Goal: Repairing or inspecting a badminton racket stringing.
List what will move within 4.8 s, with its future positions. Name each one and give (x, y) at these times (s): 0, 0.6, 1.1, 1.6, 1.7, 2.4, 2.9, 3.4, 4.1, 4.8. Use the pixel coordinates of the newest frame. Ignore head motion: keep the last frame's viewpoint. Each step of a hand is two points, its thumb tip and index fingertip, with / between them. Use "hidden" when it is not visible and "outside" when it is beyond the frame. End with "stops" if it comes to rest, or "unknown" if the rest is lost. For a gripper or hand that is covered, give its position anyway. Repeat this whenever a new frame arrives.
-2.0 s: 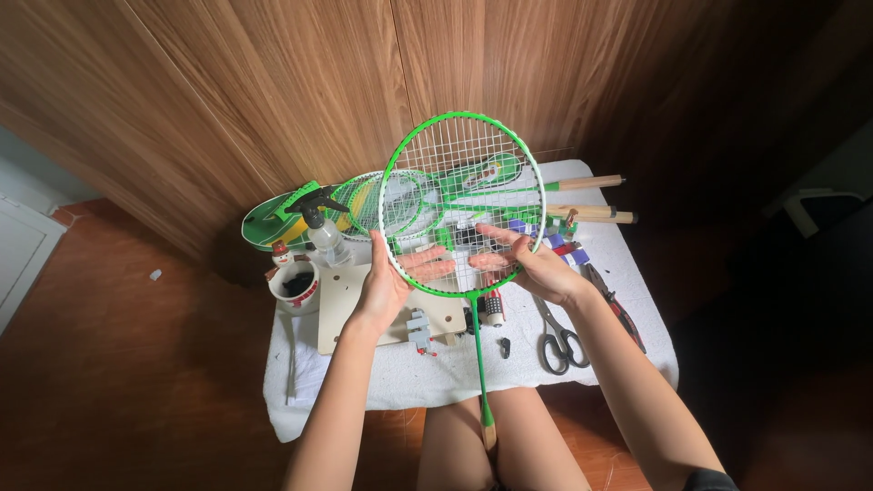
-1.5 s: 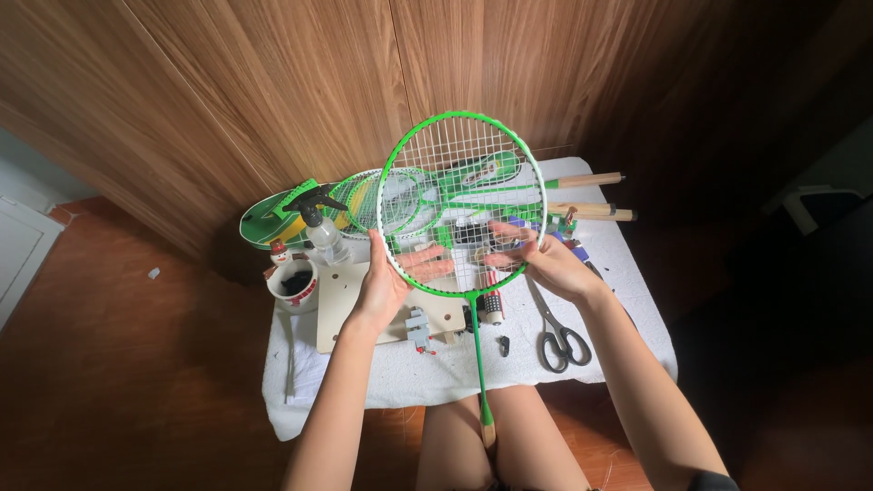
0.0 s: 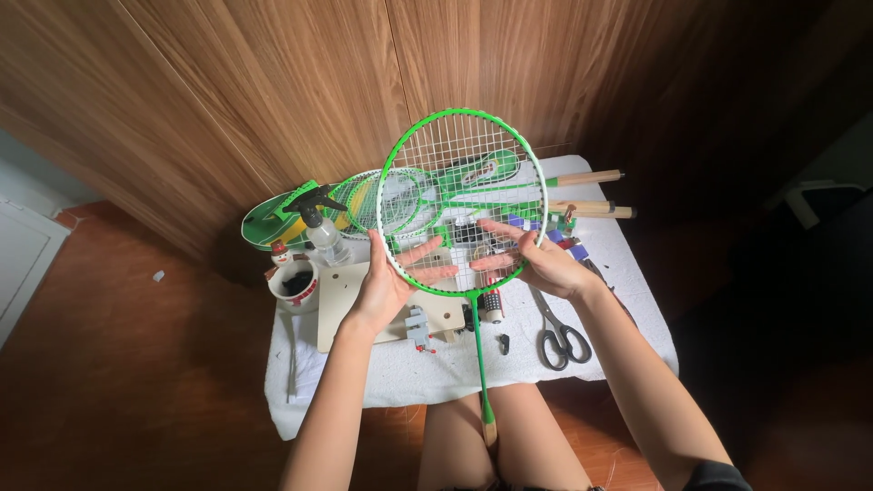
green and white badminton racket: (468, 252) (467, 252) (470, 250) (466, 250) (464, 249) (463, 251) (452, 248) (455, 221) (475, 225) (475, 242)
left hand: (371, 230)/(445, 241) (372, 230)/(443, 245) (374, 232)/(446, 244) (373, 232)/(449, 252) (370, 234)/(446, 252) (371, 238)/(430, 253) (358, 238)/(426, 256) (358, 339)/(394, 327) (374, 314)/(371, 291) (383, 185)/(425, 180)
right hand: (527, 232)/(481, 225) (528, 247)/(494, 229) (527, 237)/(487, 232) (522, 238)/(480, 232) (520, 242)/(484, 233) (519, 251)/(496, 231) (478, 374)/(465, 353) (475, 357)/(464, 345) (488, 375)/(479, 358) (494, 387)/(488, 368)

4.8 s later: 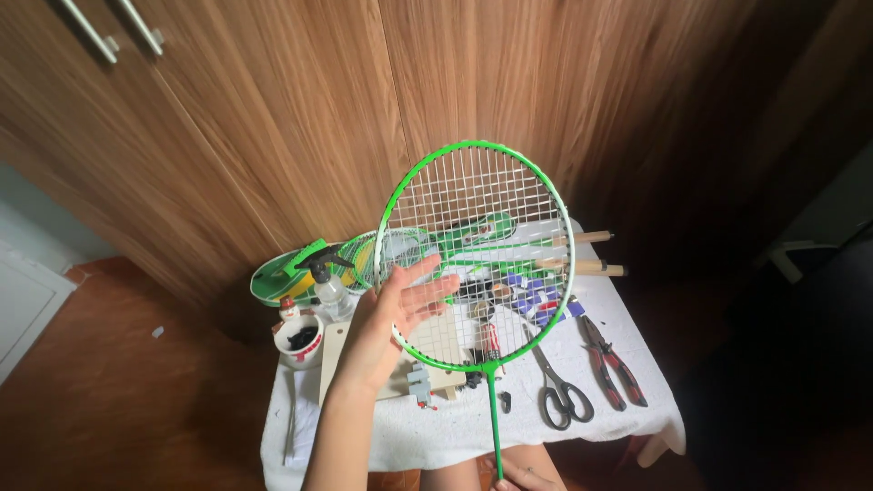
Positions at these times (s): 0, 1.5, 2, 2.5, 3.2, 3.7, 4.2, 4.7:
green and white badminton racket: (483, 318) (477, 336) (482, 335) (481, 334) (483, 259) (440, 304) (446, 311) (447, 302)
left hand: (399, 268)/(437, 261) (358, 288)/(413, 278) (361, 288)/(422, 282) (365, 284)/(427, 277) outside outside outside outside

